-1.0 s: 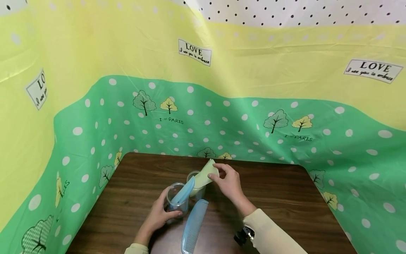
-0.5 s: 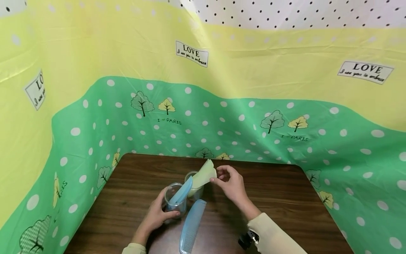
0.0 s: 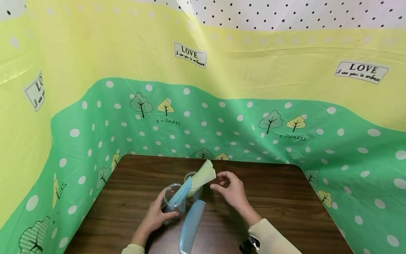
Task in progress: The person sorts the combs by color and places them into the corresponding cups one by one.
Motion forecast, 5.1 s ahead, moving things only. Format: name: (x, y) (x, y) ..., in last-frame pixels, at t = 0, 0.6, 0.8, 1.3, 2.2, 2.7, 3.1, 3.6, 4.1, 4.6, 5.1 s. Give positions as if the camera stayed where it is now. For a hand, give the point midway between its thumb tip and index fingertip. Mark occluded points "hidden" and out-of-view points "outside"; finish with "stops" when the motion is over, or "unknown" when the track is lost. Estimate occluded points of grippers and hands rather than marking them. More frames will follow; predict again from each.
light blue comb: (191, 226) (191, 226) (191, 226) (191, 226) (191, 226) (190, 227) (191, 228) (193, 227) (195, 226) (198, 225) (200, 224)
right hand: (220, 182) (216, 189) (215, 192) (212, 197) (205, 206) (204, 209) (206, 210) (209, 208) (212, 206) (216, 205) (217, 202)

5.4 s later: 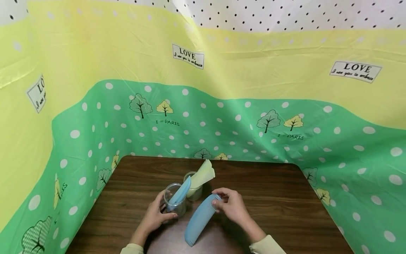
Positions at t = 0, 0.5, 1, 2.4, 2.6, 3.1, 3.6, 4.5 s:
light blue comb: (201, 219) (202, 213) (201, 205) (194, 188) (193, 188) (187, 188) (181, 190) (178, 193)
right hand: (218, 199) (221, 194) (222, 188) (219, 180) (217, 179) (206, 180) (199, 180) (190, 181)

